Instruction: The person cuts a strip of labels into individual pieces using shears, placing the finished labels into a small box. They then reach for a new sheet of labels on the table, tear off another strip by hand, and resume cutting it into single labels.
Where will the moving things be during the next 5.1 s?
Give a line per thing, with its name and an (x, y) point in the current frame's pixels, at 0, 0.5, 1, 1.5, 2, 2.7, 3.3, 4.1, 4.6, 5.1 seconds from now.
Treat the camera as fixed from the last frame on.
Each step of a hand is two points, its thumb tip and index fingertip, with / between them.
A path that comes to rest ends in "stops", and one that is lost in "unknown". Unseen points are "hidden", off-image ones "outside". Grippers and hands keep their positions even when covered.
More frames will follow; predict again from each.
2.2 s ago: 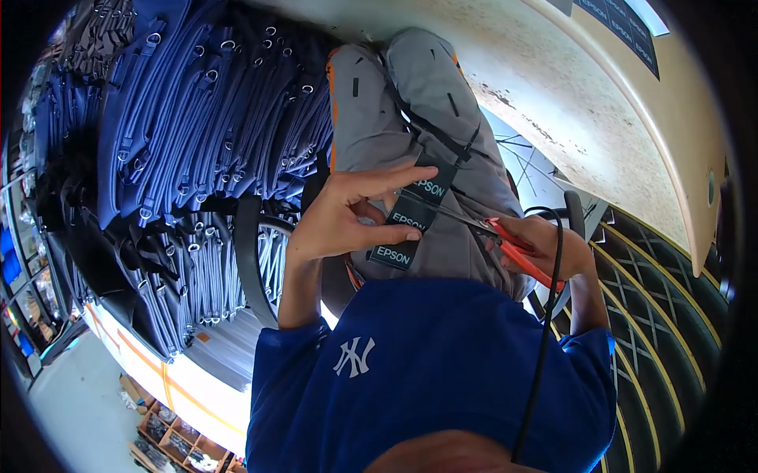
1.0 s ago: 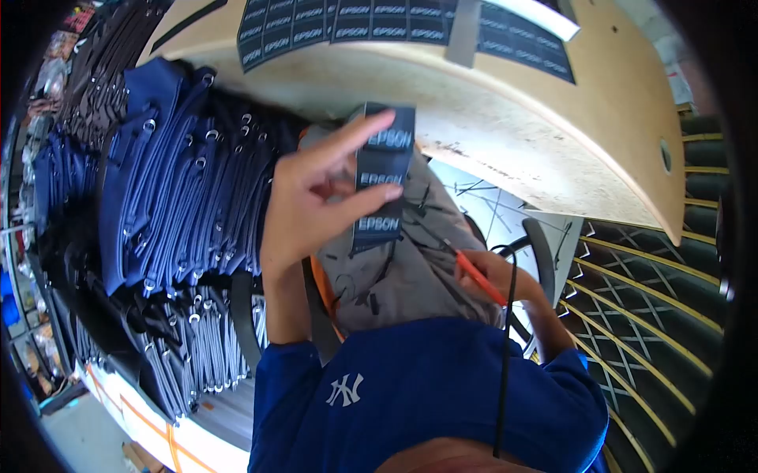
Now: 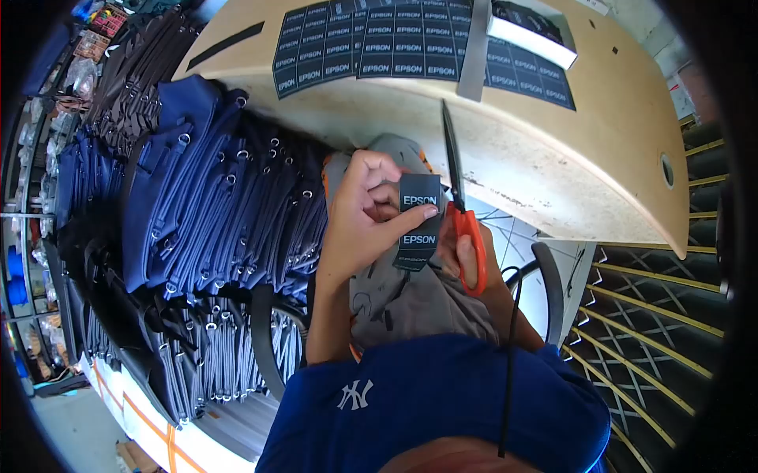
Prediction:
orange-handled shears: (459, 210) (433, 221) (449, 235) (466, 285) (457, 291) (461, 293) (461, 277) (466, 278) (471, 246) (503, 264)
black EPSON label strip: (418, 222) (389, 230) (375, 243) (377, 271) (384, 283) (382, 284) (378, 266) (351, 249) (442, 244) (472, 247)
left hand: (431, 212)/(414, 174) (403, 253)/(396, 219) (383, 263)/(372, 209) (373, 305)/(384, 246) (376, 315)/(398, 264) (375, 310)/(395, 260) (371, 270)/(373, 217) (351, 254)/(345, 193) (436, 251)/(443, 192) (550, 33)/(547, 21)
right hand: (452, 240)/(442, 238) (402, 249)/(412, 237) (452, 274)/(430, 248) (485, 343)/(471, 284) (471, 340)/(472, 301) (462, 323)/(479, 306) (474, 321)/(468, 297) (475, 339)/(474, 275) (431, 270)/(440, 237) (469, 264)/(482, 262)

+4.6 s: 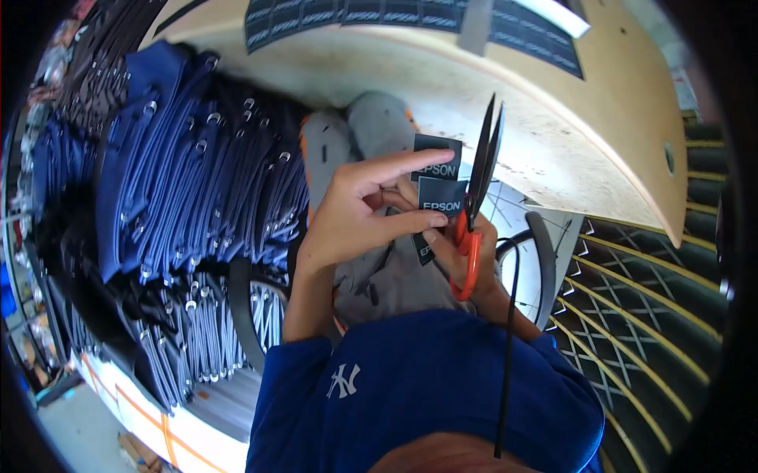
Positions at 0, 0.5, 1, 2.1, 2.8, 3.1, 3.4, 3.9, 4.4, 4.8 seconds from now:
orange-handled shears: (469, 215) (504, 237) (484, 152) (420, 196) (479, 267) (478, 264) (483, 261) (492, 262) (491, 266) (492, 268)
black EPSON label strip: (438, 213) (470, 217) (449, 166) (398, 220) (374, 244) (380, 242) (386, 243) (399, 247) (417, 263) (411, 261)
left hand: (433, 222)/(442, 154) outside (421, 203)/(406, 140) (396, 244)/(388, 180) (368, 284)/(367, 198) (375, 287)/(379, 201) (377, 284)/(384, 204) (384, 287)/(402, 208) (396, 300)/(424, 225) (393, 297)/(420, 222)
right hand: (423, 241)/(434, 204) (467, 236)/(481, 234) (444, 174)/(449, 165) (402, 233)/(402, 215) (505, 308)/(469, 275) (497, 304)/(469, 274) (517, 306)/(481, 274) (516, 309)/(487, 272) (508, 319)/(485, 261) (493, 302)/(494, 274)

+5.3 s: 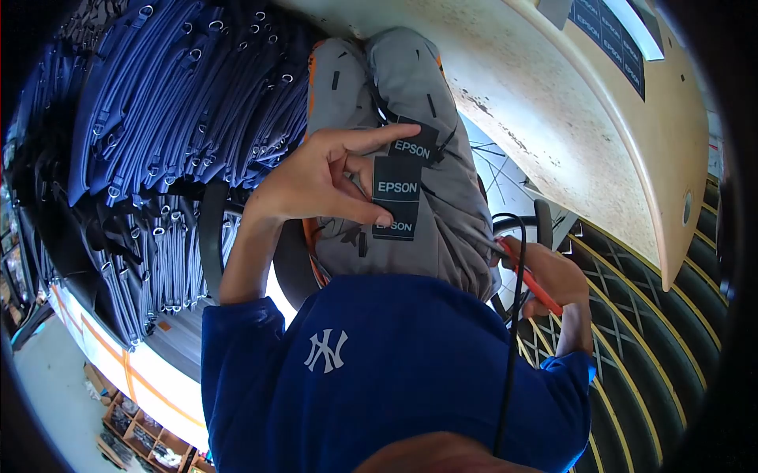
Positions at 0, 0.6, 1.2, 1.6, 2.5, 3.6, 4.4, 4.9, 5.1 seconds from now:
orange-handled shears: (507, 254) (490, 248) (487, 248) (489, 249) (484, 249) (511, 255) (512, 247) (502, 242) (502, 236)
black EPSON label strip: (398, 186) (418, 208) (422, 213) (418, 214) (404, 229) (521, 113) hidden hidden hidden
left hand: (374, 227)/(408, 139) (401, 242)/(439, 161) (405, 246)/(440, 167) (400, 242)/(439, 167) (394, 243)/(419, 200) (495, 108)/(504, 66) unknown
right hand: (507, 313)/(501, 257) (495, 313)/(491, 240) (493, 308)/(495, 242) (489, 290)/(493, 240) (494, 278)/(510, 255) (502, 273)/(508, 247) (497, 272)/(506, 267) (487, 264)/(499, 258) (485, 261)/(498, 257)

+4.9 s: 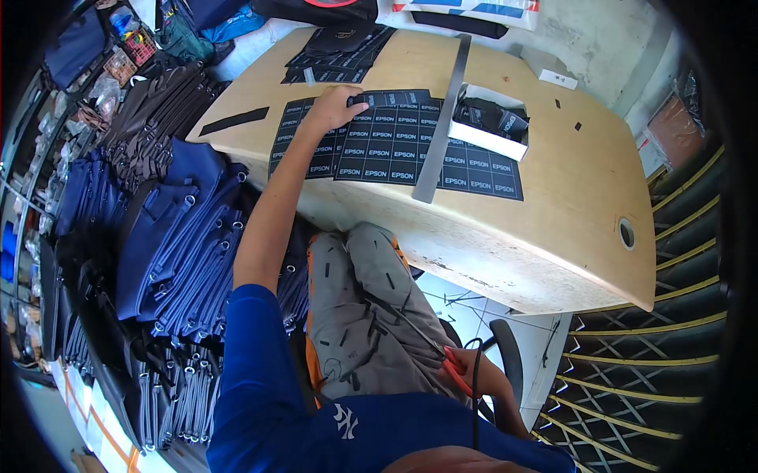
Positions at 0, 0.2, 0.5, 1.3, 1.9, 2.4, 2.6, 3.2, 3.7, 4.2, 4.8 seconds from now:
orange-handled shears: (445, 358) (444, 354) (419, 320) (374, 303) (365, 306) (374, 327) (405, 347) (403, 361) (409, 364) (411, 353) (399, 313)
black EPSON label strip: (385, 99) (383, 96) (363, 117) (325, 322) (343, 330) (332, 336) (321, 341) (338, 363) (340, 364) (327, 352) (360, 329)
left hand: (365, 108)/(357, 91) (360, 105)/(356, 99) (348, 133)/(343, 133) (332, 333)/(330, 332) (336, 341)/(323, 310) (335, 348)/(323, 311) (324, 358)/(315, 318) (337, 379)/(340, 339) (338, 378)/(345, 340) (327, 363)/(321, 319) (351, 342)/(339, 296)
right hand: (434, 376)/(450, 371) (433, 374)/(448, 371) (431, 347)/(404, 347) (352, 319)/(362, 320) (346, 332)/(353, 321) (368, 374)/(369, 332) (414, 394)/(402, 341) (417, 398)/(416, 366) (411, 387)/(427, 368) (411, 389)/(419, 368) (369, 337)/(375, 330)

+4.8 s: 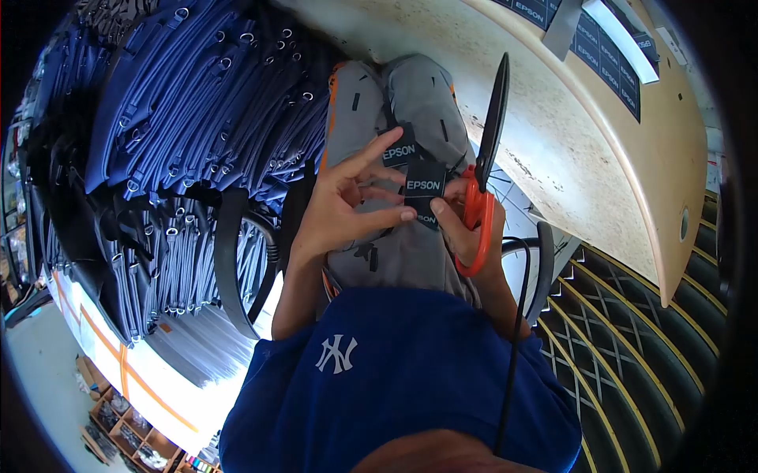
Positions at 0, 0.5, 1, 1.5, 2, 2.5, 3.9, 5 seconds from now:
orange-handled shears: (481, 183) (463, 186) (476, 229) (475, 248) (473, 251) (472, 256) (475, 198) (456, 235)
black EPSON label strip: (423, 192) (394, 185) (373, 187) (394, 225) (398, 227) (389, 240) (399, 219) (369, 210)
left hand: (408, 210)/(403, 136) (389, 192)/(396, 178) (370, 184)/(375, 181) (395, 219)/(391, 220) (399, 230)/(394, 228) (392, 232)/(385, 230) (401, 202)/(406, 188) (367, 188)/(366, 193)
right hand: (431, 205)/(441, 198) (422, 221)/(433, 196) (467, 311)/(470, 219) (492, 317)/(465, 250) (473, 301)/(477, 272) (468, 292)/(483, 277) (445, 249)/(435, 212) (479, 285)/(452, 248)

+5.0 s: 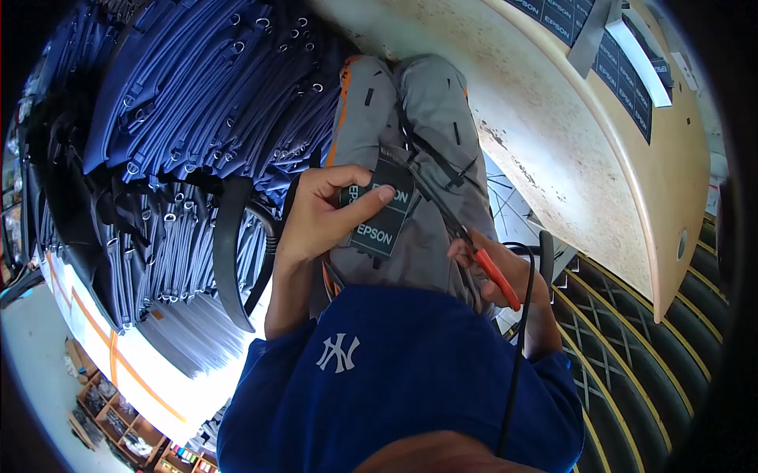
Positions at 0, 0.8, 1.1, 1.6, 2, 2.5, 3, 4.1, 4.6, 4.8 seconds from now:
orange-handled shears: (468, 240) (478, 250) (477, 254) (476, 254) (475, 255) (473, 259) (469, 258) (474, 212) (467, 242) (464, 257)
black EPSON label strip: (384, 209) (399, 219) (407, 231) (409, 232) (406, 237) (395, 250) (391, 253) (419, 248) (400, 189) (399, 188)
left hand: (384, 186)/(382, 192) (395, 222)/(393, 224) (403, 235)/(398, 238) (407, 235)/(399, 240) (406, 237)/(392, 242) (400, 238)/(388, 244) (400, 241)/(398, 239) (421, 241)/(415, 240) (396, 196)/(397, 204) (394, 193)/(397, 200)
right hand: (489, 291)/(461, 252) (497, 302)/(466, 263) (500, 306)/(465, 267) (495, 304)/(468, 270) (491, 292)/(486, 285) (465, 294)/(479, 283) (467, 298)/(486, 281) (434, 237)/(443, 225) (463, 270)/(457, 249) (472, 297)/(457, 272)

